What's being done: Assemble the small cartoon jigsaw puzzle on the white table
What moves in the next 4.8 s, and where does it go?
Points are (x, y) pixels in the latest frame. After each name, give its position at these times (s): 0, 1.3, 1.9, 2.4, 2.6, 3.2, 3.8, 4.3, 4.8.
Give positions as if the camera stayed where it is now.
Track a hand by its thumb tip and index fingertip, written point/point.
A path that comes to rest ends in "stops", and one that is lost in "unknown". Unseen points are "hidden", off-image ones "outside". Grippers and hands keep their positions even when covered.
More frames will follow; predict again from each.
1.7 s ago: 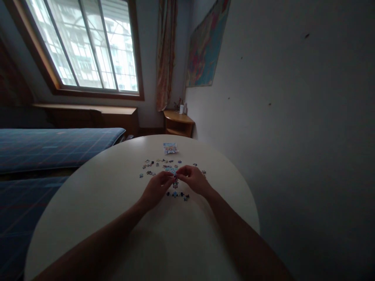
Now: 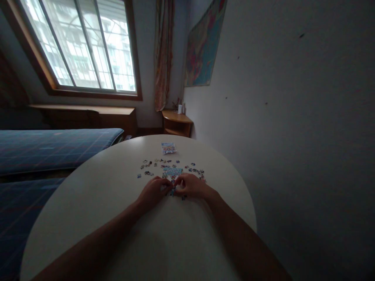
left hand: (171, 187)/(173, 188) (168, 193)/(173, 191) (168, 195)/(174, 195) (167, 198)/(172, 194) (166, 195)/(171, 190) (149, 180)/(150, 173) (139, 176)/(142, 172) (143, 178)/(145, 176) (144, 179)/(144, 178)
right hand: (175, 194)/(175, 187) (175, 192)/(175, 188) (176, 192)/(175, 190) (180, 193)/(179, 192) (186, 181)/(184, 179) (198, 174)/(196, 170) (200, 173)/(197, 169) stops

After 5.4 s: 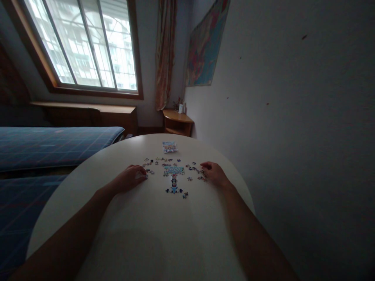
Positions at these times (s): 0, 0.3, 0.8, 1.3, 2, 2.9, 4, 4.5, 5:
blue and white patterned puzzle piece: (185, 195) (185, 195) (185, 195) (186, 196) (186, 196) (185, 191) (179, 184) stops
left hand: (146, 177)/(145, 176) (145, 177)/(145, 175) (147, 176)/(146, 177) (147, 176)/(147, 176) (161, 183)/(161, 181) (170, 194)/(176, 194) stops
right hand: (203, 168)/(200, 166) (204, 168)/(203, 165) (189, 194)/(188, 191) (189, 197)/(186, 194) (185, 199)/(187, 193) (187, 195)/(185, 189) (180, 185)/(178, 186) (183, 187)/(179, 188) (181, 185)/(178, 186)

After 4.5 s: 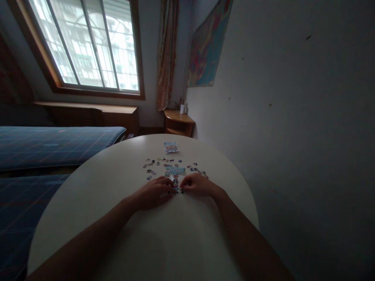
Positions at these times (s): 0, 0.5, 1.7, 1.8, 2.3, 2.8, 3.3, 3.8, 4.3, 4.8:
left hand: (171, 196)/(177, 195) (171, 196)/(178, 196) (171, 196)/(178, 195) (171, 196)/(177, 195) (173, 196)/(181, 188) (176, 195)/(182, 189) (154, 174)/(156, 166) (152, 172)/(151, 165) (162, 160)/(163, 161) (161, 161)/(163, 160)
right hand: (184, 188)/(180, 189) (182, 186)/(179, 187) (180, 183)/(177, 184) (180, 183)/(177, 183) (190, 176)/(188, 175) (199, 171)/(199, 170) (201, 171)/(201, 168) (199, 173)/(199, 169) stops

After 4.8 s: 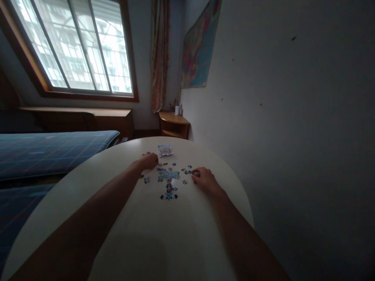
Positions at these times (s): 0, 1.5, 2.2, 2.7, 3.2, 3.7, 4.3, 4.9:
dark blue and tan puzzle piece: (156, 163) (178, 206) (177, 209) (178, 210) (178, 210) (178, 211) (178, 209) (178, 207)
black and tan puzzle piece: (140, 164) (140, 164) (140, 164) (140, 164) (141, 165) (144, 170) (166, 210) (165, 207)
left hand: (155, 164)/(157, 164) (176, 202)/(180, 202) (137, 170)/(137, 167) (137, 166)/(138, 163) (141, 165)/(140, 166) (146, 172)/(147, 171) (165, 209)/(163, 210) (167, 202)/(164, 205)
right hand: (194, 176)/(193, 172) (192, 176)/(191, 173) (183, 187)/(183, 186) (178, 214)/(178, 209) (180, 215)/(180, 208) (179, 214)/(180, 207) (178, 212)/(178, 205) (177, 208)/(179, 206)

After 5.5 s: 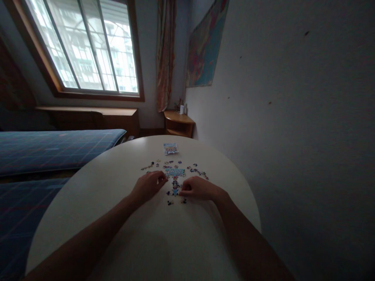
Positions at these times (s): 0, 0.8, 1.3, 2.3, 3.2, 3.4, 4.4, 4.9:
nearly black puzzle piece: (152, 163) (155, 162) (176, 191) (175, 198) stops
left hand: (166, 180)/(164, 181) (155, 163)/(154, 162) (174, 192)/(175, 191) (172, 194)/(172, 193) (167, 201)/(167, 196) (167, 201)/(165, 197) (163, 202)/(163, 199) (169, 198)/(169, 196)
right hand: (180, 195)/(185, 197) (181, 187)/(182, 189) (184, 201)/(186, 197) (181, 200)/(179, 196) (178, 200)/(178, 197) (178, 199)/(178, 195) (185, 205)/(185, 199) (186, 205)/(184, 201)

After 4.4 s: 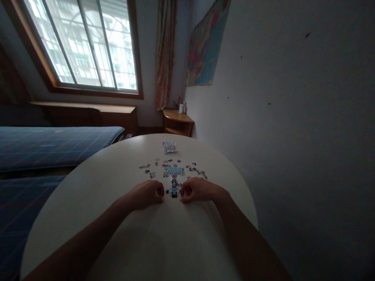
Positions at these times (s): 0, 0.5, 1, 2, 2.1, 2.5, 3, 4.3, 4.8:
black and tan puzzle piece: (162, 200) (169, 196) (169, 196) (170, 196) (170, 196) hidden hidden hidden hidden
left hand: (162, 200)/(161, 197) (168, 196)/(167, 194) (168, 195)/(169, 193) (167, 197)/(168, 200) (167, 197)/(167, 201) (166, 199)/(169, 201) (167, 200)/(171, 199) (170, 201)/(176, 197) (175, 208)/(181, 197)
right hand: (183, 204)/(183, 198) (184, 203)/(182, 199) (186, 203)/(181, 201) (186, 200)/(182, 199) (186, 200)/(182, 199) (183, 199)/(181, 196) (181, 197)/(180, 195) (186, 185)/(187, 186) (203, 171)/(200, 166)

